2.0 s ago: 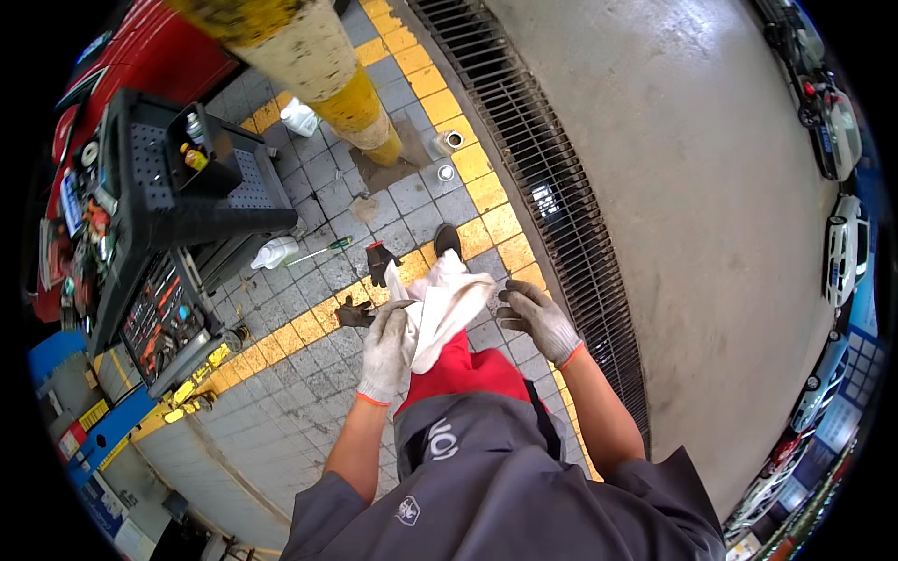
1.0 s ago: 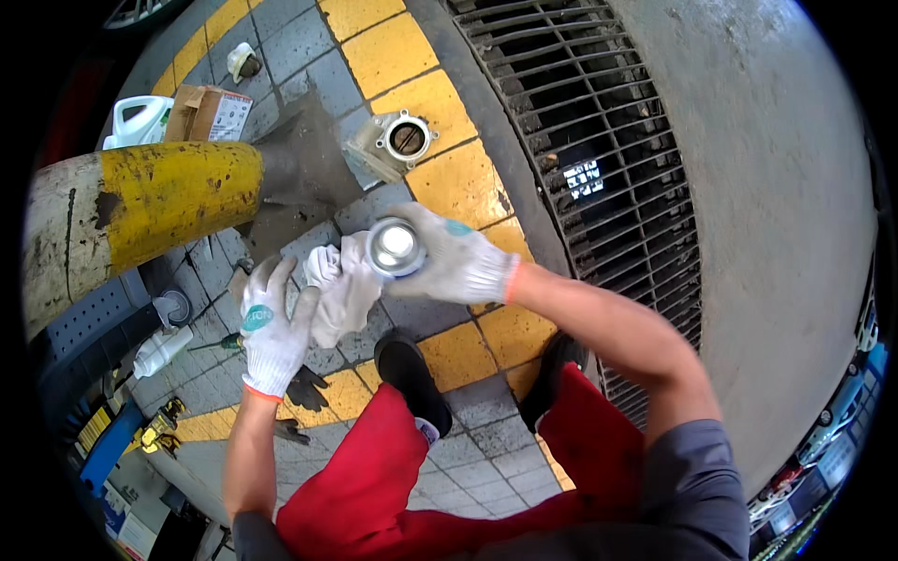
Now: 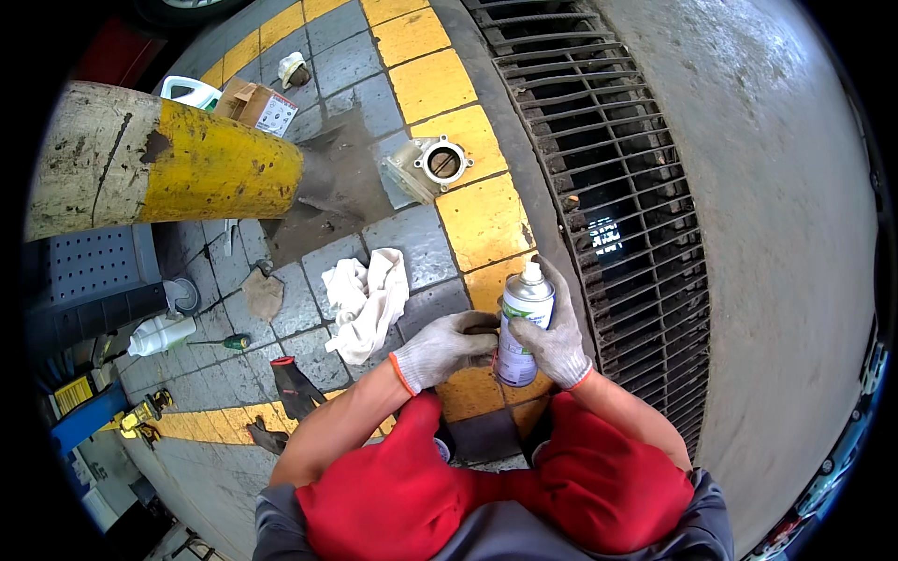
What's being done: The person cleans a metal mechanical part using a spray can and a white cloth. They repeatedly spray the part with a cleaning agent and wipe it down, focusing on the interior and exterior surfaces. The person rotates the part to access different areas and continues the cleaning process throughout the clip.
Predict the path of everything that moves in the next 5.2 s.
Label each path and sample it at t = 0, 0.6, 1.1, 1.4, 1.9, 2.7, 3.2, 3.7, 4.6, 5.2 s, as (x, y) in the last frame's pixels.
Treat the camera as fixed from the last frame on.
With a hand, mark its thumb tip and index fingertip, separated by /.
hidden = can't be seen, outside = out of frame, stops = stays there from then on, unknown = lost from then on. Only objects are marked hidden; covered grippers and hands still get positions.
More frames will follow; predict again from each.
blue and white spray can: (523, 325) (520, 324) (552, 326) (527, 373) (489, 349) (510, 371) (507, 376) (493, 368) stops
thin red spray straw: (495, 359) (469, 320) (443, 279) (464, 296) (454, 303) (460, 305) (464, 321) (457, 305) stops
left hand: (497, 340)/(502, 326) (491, 355)/(497, 339) (459, 299)/(463, 292) (483, 307)/(488, 300) (477, 310)/(475, 296) (487, 313)/(485, 304) (498, 321)/(498, 314) (486, 312)/(489, 308) stops
right hand: (512, 324)/(533, 267) (507, 322)/(533, 266) (591, 278)/(546, 262) (544, 302)/(499, 306) (525, 299)/(500, 285) (534, 297)/(490, 305) (527, 312)/(498, 308) (504, 303)/(489, 297) (499, 306)/(492, 298) (509, 305)/(498, 300)

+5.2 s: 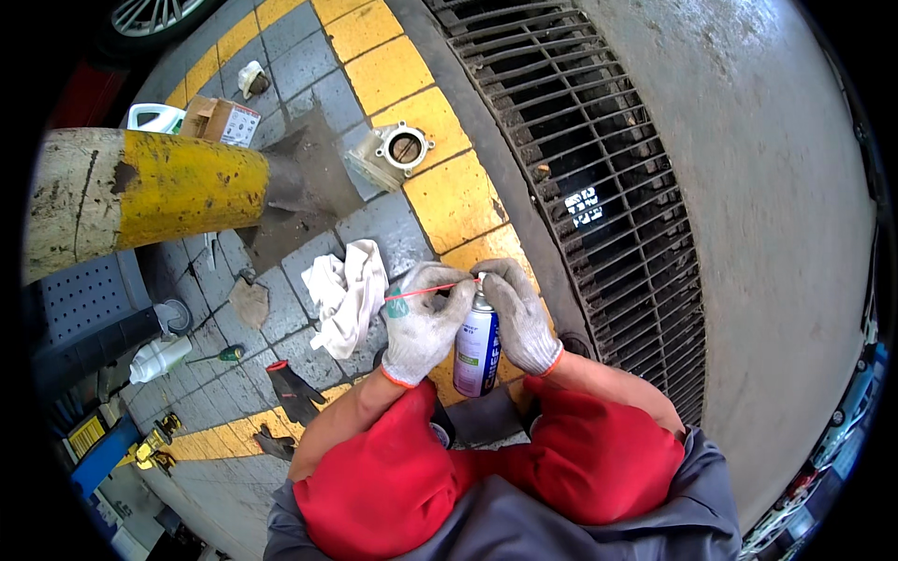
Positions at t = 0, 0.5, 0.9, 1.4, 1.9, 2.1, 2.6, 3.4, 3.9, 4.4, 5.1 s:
blue and white spray can: (477, 344) (476, 347) (476, 346) (485, 295) (554, 254) (535, 267) (530, 288) (535, 266) (512, 273) (507, 274) (505, 273)
thin red spray straw: (429, 289) (421, 299) (414, 295) (458, 224) (570, 148) (526, 173) (528, 201) (514, 192) (490, 207) (483, 210) hidden
metal throttle body: (391, 154) (391, 154) (391, 154) (391, 154) (391, 154) (391, 154) (394, 153) (477, 174) (467, 192) (478, 191) (482, 196)
left hand: (466, 291)/(464, 283) (460, 293)/(456, 287) (456, 291)/(450, 282) (488, 316)/(482, 290) (441, 273)/(426, 238) (394, 227)/(346, 194) (407, 193)/(354, 137) (435, 201)/(441, 132) (430, 212)/(452, 154) (434, 203)/(481, 162) (442, 206)/(495, 171)
right hand: (488, 281)/(478, 277) (472, 293)/(468, 283) (470, 298)/(468, 282) (507, 240)/(500, 226) (557, 243)/(583, 189) (548, 236)/(570, 201) (538, 262)/(549, 235) (513, 272)/(532, 210) (491, 275)/(504, 225) (484, 271)/(497, 221) (480, 272)/(485, 223)

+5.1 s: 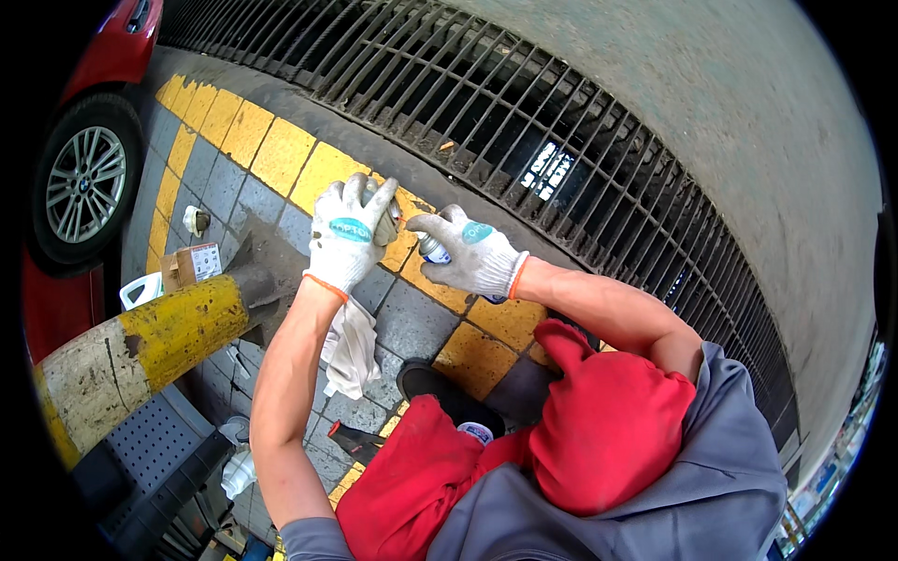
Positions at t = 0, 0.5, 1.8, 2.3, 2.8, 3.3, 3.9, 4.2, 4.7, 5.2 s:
blue and white spray can: (452, 259) (449, 256) (454, 260) (455, 258) (453, 259) (453, 259) (467, 233) (494, 204) (445, 251) (431, 257)
thin red spray straw: hidden hidden (397, 213) (402, 213) (401, 215) (399, 217) (422, 168) (464, 131) (391, 207) (380, 217)
metal throttle body: (376, 213) (377, 209) (367, 214) (372, 204) (371, 205) (367, 205) (348, 197) (330, 129) (343, 212) (354, 228)
left hand: (373, 235)/(392, 181) (373, 232)/(389, 175) (363, 235)/(363, 189) (365, 231)/(382, 191) (371, 237)/(378, 195) (374, 228)/(349, 183) (349, 194)/(318, 170) (329, 163)/(333, 112) (310, 191)/(304, 191) (327, 203)/(345, 208)
right hand: (430, 271)/(410, 228) (428, 268)/(408, 225) (421, 255)/(413, 205) (425, 260)/(412, 212) (422, 263)/(410, 216) (421, 261)/(411, 215) (440, 214)/(449, 166) (470, 181)/(489, 131) (422, 263)/(406, 210) (414, 273)/(393, 226)

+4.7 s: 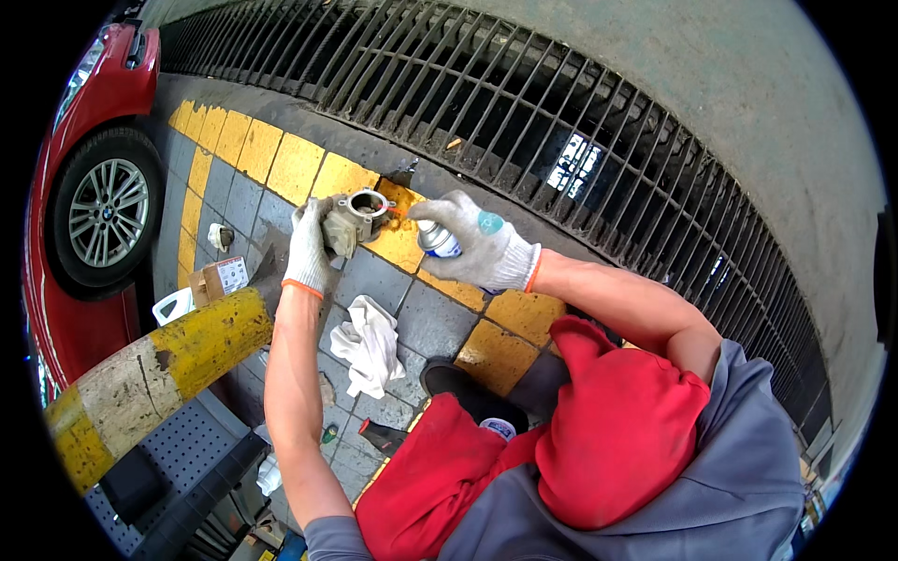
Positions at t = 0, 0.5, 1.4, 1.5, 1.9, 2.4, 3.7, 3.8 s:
metal throttle body: (354, 220) (367, 235) (373, 233) (371, 232) (370, 221) (367, 213) (369, 226) (367, 227)
left hand: (322, 202)/(317, 202) (341, 211)/(360, 214) (348, 209)/(337, 207) (348, 211)/(336, 206) (355, 226)/(336, 208) (371, 236)/(341, 212) (345, 216)/(328, 207) (345, 214)/(329, 207)
right hand: (431, 266)/(410, 215) (425, 276)/(400, 232) (426, 275)/(404, 227) (424, 273)/(404, 224) (421, 249)/(418, 201) (417, 250)/(411, 202) (426, 267)/(414, 217) (424, 264)/(412, 213)

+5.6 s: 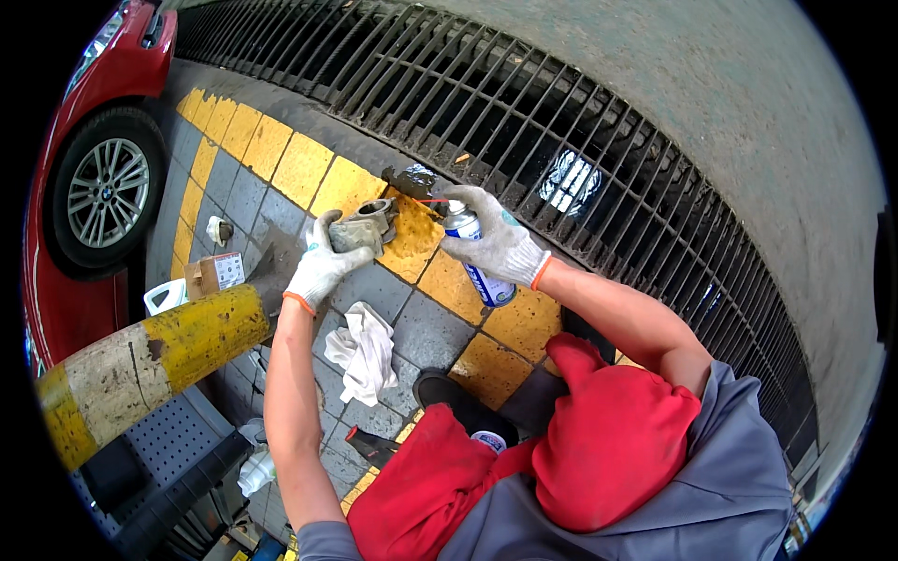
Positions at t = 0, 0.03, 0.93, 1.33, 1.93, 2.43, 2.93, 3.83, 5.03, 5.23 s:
blue and white spray can: (478, 255) (478, 255) (443, 259) (436, 249) (428, 227) (440, 233) (439, 248) (443, 243) (454, 262) (458, 263)
thin red spray straw: (431, 201) (430, 202) (401, 203) (387, 204) (378, 176) (379, 190) (381, 205) (385, 194) (395, 219) (396, 221)
metal throttle body: (363, 229) (363, 229) (361, 204) (360, 201) (355, 199) (356, 200) (356, 203) (356, 209) (368, 232) (373, 233)
left hand: (369, 250)/(334, 216) (369, 257)/(335, 217) (370, 205)/(341, 216) (366, 193)/(347, 215) (347, 174)/(346, 213) (353, 182)/(345, 213) (349, 192)/(345, 215) (361, 210)/(344, 216) (371, 265)/(347, 208) (367, 271)/(355, 211)
right hand: (446, 244)/(448, 194) (446, 245)/(448, 195) (425, 270)/(403, 229) (417, 259)/(398, 215) (403, 234)/(388, 191) (409, 238)/(396, 193) (410, 255)/(391, 210) (410, 243)/(396, 195) (419, 263)/(406, 215) (420, 262)/(406, 213)

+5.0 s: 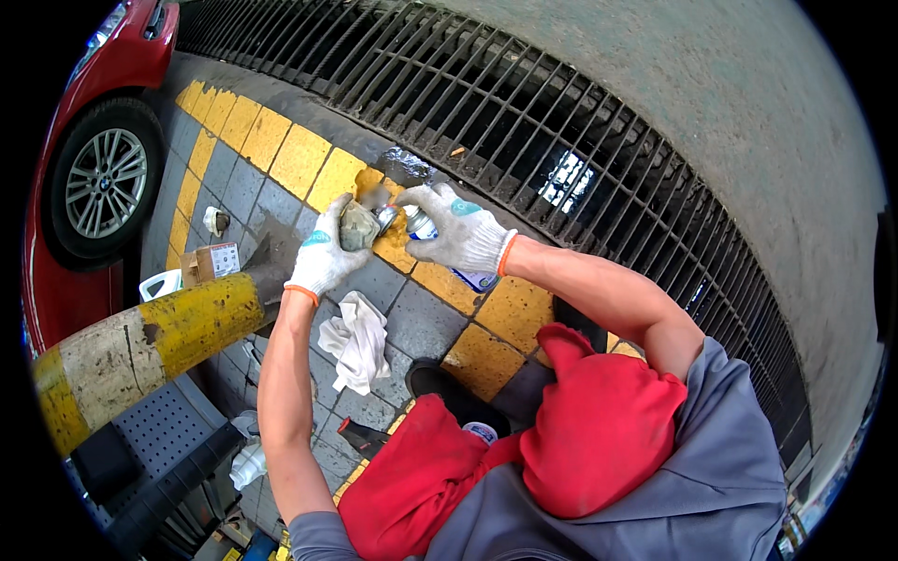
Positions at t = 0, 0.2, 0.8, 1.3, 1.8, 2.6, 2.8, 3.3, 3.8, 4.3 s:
blue and white spray can: (449, 251) (453, 252) (450, 261) (468, 211) (464, 236) (470, 245) stops
thin red spray straw: (391, 208) (393, 209) (388, 221) (420, 156) (421, 168) (422, 186) stops
left hand: (367, 254)/(345, 198) (363, 260)/(352, 201) (357, 261)/(350, 201) (373, 243)/(353, 190) (369, 239)/(344, 187) (362, 240)/(334, 190) stops
right hand: (414, 251)/(403, 204) (415, 250)/(403, 202) (413, 262)/(403, 215) (430, 200)/(437, 150) (425, 231)/(421, 182) (431, 243)/(427, 195) (435, 236)/(434, 186) stops

